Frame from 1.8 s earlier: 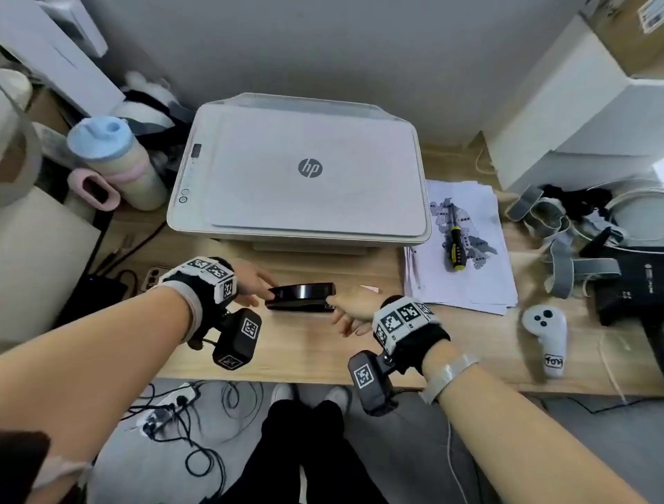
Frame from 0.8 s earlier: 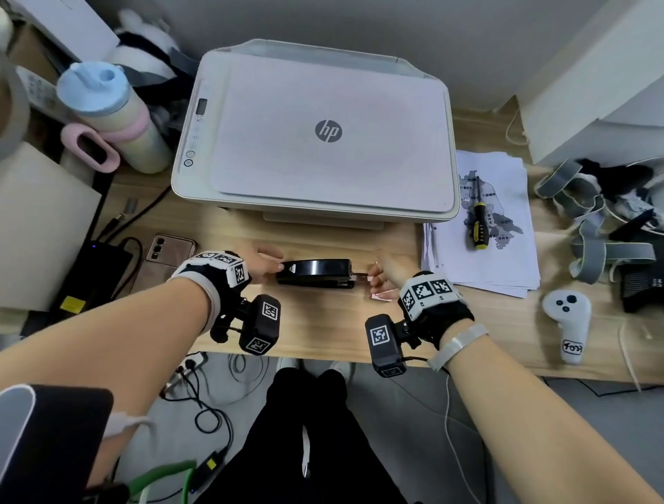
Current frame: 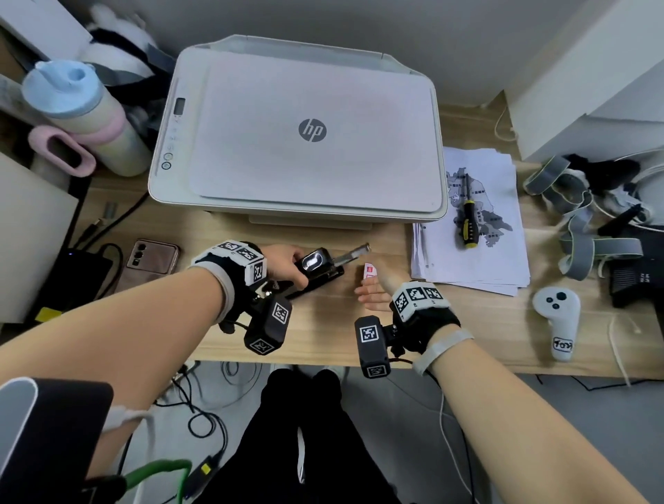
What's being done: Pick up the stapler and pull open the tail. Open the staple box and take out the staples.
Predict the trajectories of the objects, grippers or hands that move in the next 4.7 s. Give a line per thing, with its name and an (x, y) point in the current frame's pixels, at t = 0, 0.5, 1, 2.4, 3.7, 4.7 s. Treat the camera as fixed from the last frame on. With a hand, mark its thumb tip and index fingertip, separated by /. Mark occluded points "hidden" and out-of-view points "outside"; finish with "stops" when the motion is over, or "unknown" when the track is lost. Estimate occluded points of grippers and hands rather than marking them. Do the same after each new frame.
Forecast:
black stapler: (311, 271) (299, 273) (305, 267) (299, 265) (302, 278) (302, 278)
small red and white staple box: (369, 272) (369, 272) (369, 272) (369, 272) (366, 282) (334, 272)
left hand: (307, 291)/(308, 275) (304, 276)/(302, 277) (296, 306)/(298, 253) (287, 275)/(308, 256) (345, 269)/(348, 230) (324, 269)/(342, 245)
right hand: (370, 255)/(358, 285) (359, 232)/(352, 250) (366, 229)/(345, 253) (402, 267)/(397, 266) (363, 253)/(369, 258) (349, 242)/(347, 232)

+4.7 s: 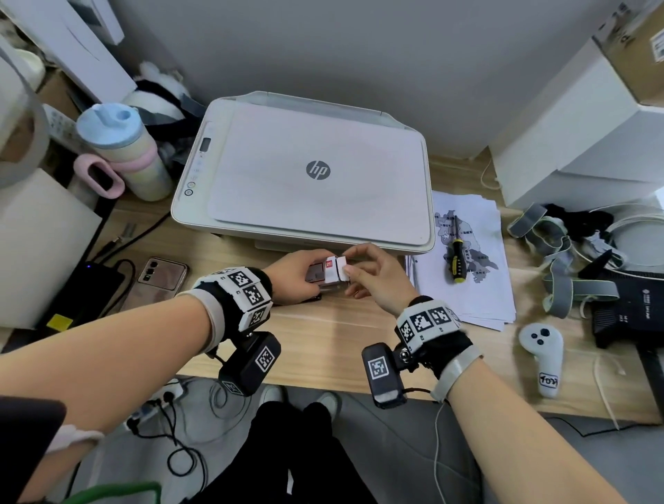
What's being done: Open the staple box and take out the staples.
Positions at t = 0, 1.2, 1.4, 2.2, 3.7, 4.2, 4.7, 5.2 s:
small red and white staple box: (329, 271) (324, 270) (323, 270) (323, 281) (317, 281) (321, 267) (332, 264) (330, 259)
left hand: (321, 290)/(338, 270) (330, 292)/(335, 274) (329, 291)/(335, 274) (324, 294)/(329, 271) (322, 290)/(323, 273) (325, 283)/(334, 253) (344, 277)/(335, 248) (346, 271)/(331, 246)
right hand: (345, 267)/(344, 257) (339, 263)/(339, 258) (346, 271)/(332, 268) (336, 275)/(332, 282) (319, 286)/(326, 288) (359, 260)/(360, 261) (364, 262)/(363, 253) (363, 259)/(357, 254)

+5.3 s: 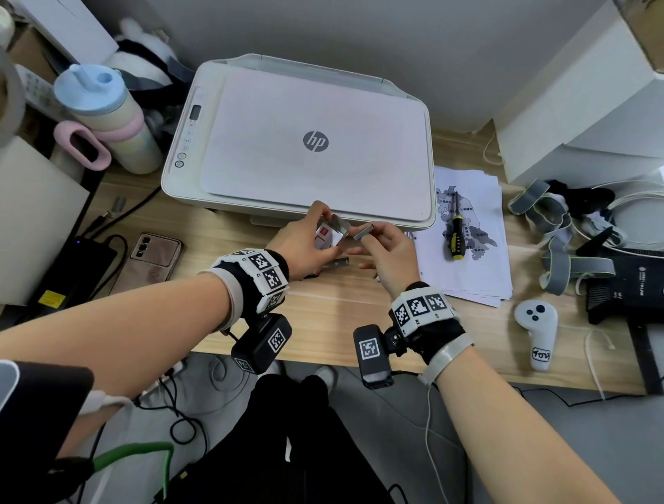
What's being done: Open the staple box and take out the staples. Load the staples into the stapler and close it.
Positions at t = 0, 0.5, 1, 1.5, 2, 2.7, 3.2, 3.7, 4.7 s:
black stapler: (332, 265) (332, 265) (332, 265) (332, 265) (332, 265) (332, 265) (332, 265) (332, 265) (295, 262)
small red and white staple box: (329, 234) (325, 240) (330, 237) (332, 236) (335, 247) (343, 257) (365, 290) (356, 287) (356, 287)
silver strip of staples: (362, 232) (353, 236) (359, 231) (359, 224) (371, 235) (368, 248) (388, 271) hidden hidden
left hand: (344, 247)/(329, 222) (338, 251)/(329, 227) (343, 247)/(337, 231) (347, 254)/(334, 224) (347, 262)/(339, 241) (358, 272)/(346, 256) (342, 292)/(354, 275) (381, 263)/(368, 262) (311, 260)/(297, 246)
right hand: (363, 235)/(357, 229) (354, 239)/(348, 233) (362, 236)/(356, 231) (356, 231)/(353, 228) (369, 236)/(370, 240) (366, 248)/(372, 252) (387, 272)/(399, 273) (368, 275)/(374, 270) (330, 261)/(326, 256)

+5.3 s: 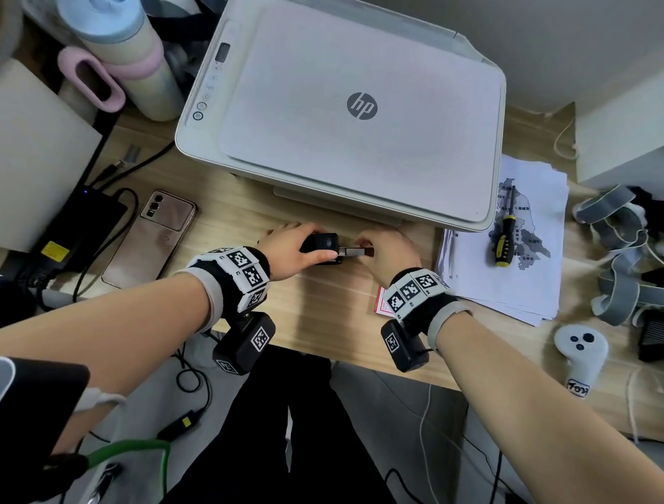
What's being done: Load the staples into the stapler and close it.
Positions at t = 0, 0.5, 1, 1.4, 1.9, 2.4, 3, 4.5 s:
black stapler: (317, 246) (313, 248) (320, 247) (326, 249) (329, 252) (343, 252) (344, 250) (341, 267)
left hand: (333, 252)/(324, 232) (294, 259)/(309, 236) (308, 258)/(322, 237) (319, 262)/(327, 237) (316, 264)/(326, 245) (337, 275)/(364, 244) (352, 260)/(353, 252) (316, 248)/(334, 238)
right hand: (359, 253)/(353, 242) (358, 262)/(352, 252) (362, 263)/(358, 251) (358, 263)/(353, 248) (358, 264)/(350, 251) (360, 263)/(365, 249) (330, 279)/(330, 282) (331, 273)/(338, 285)

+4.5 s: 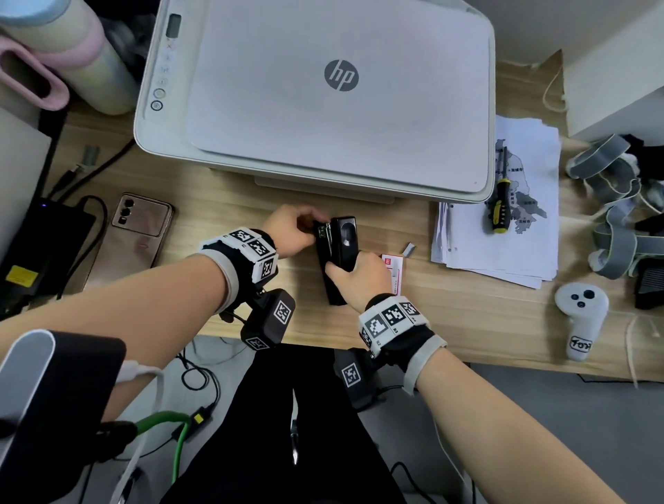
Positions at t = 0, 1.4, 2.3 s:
black stapler: (337, 255) (324, 253) (323, 249)
left hand: (308, 238)/(326, 224) (310, 259)/(313, 238) (318, 242)/(306, 217)
right hand: (328, 262)/(336, 274) (336, 281)/(342, 235) (386, 280)/(393, 235)

